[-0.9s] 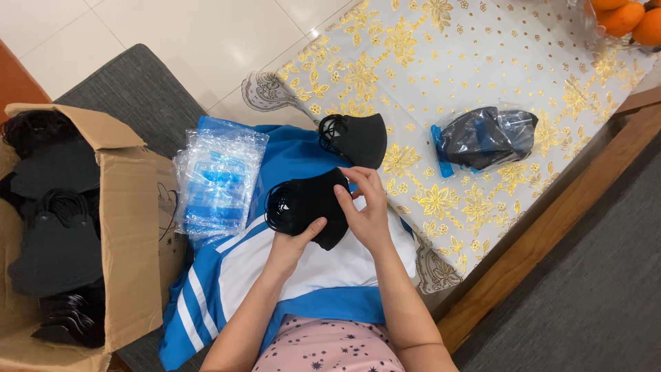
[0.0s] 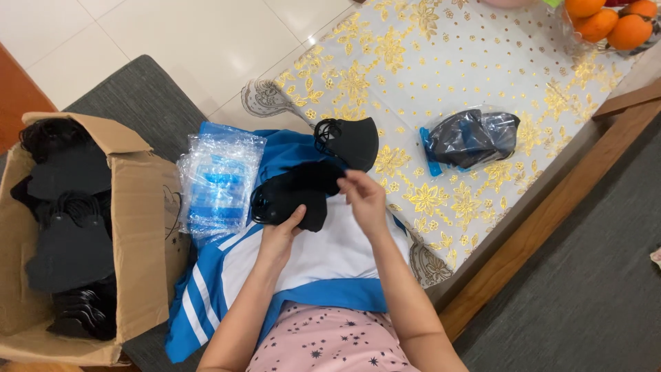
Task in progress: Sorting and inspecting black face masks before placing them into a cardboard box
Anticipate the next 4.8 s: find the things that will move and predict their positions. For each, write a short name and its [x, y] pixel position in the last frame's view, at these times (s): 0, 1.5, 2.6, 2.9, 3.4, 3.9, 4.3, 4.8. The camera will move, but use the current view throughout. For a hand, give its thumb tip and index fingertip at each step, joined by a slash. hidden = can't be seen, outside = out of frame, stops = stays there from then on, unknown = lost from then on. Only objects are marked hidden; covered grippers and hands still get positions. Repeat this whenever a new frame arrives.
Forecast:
stack of black face masks: [291, 206] [298, 197] [307, 201] [301, 198] [297, 186] [288, 192] [291, 193] [301, 192]
black face mask: [314, 176] [351, 140] [348, 142] [348, 142] [348, 142] hidden hidden hidden
black face mask: hidden hidden hidden hidden [300, 203] [349, 140] stops
left hand: [307, 206]/[293, 194] [312, 202]/[300, 191] [322, 210]/[315, 193] [318, 208]/[310, 193] [315, 206]/[305, 191] [306, 205]/[293, 192] [308, 206]/[296, 192] [312, 205]/[304, 189]
right hand: [340, 180]/[340, 175] [363, 166]/[364, 160] [344, 195]/[341, 169] [334, 201]/[332, 188] [332, 199]/[326, 190] [365, 155]/[365, 155] [364, 158]/[374, 152] [368, 162]/[379, 156]

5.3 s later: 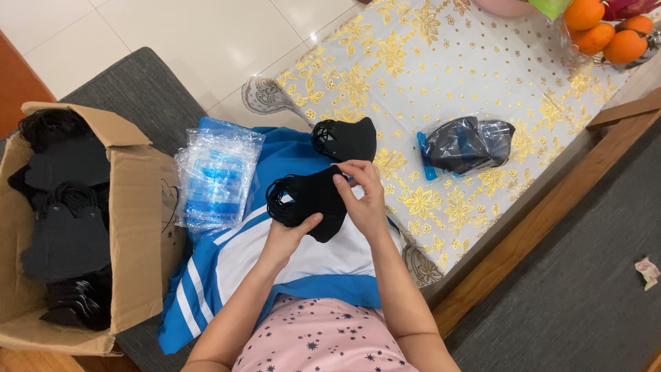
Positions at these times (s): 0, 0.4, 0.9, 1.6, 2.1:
stack of black face masks: [308, 202] [305, 201] [288, 188] [282, 191] [283, 193]
black face mask: hidden hidden [303, 193] [343, 136] [347, 137]
left hand: [322, 210]/[314, 197] [322, 207]/[311, 198] [315, 199]/[301, 187] [291, 203]/[280, 185] [296, 197]/[281, 187]
right hand: [336, 176]/[334, 163] [329, 181]/[334, 178] [322, 196]/[322, 192] [355, 154]/[361, 154] [363, 156]/[366, 153]

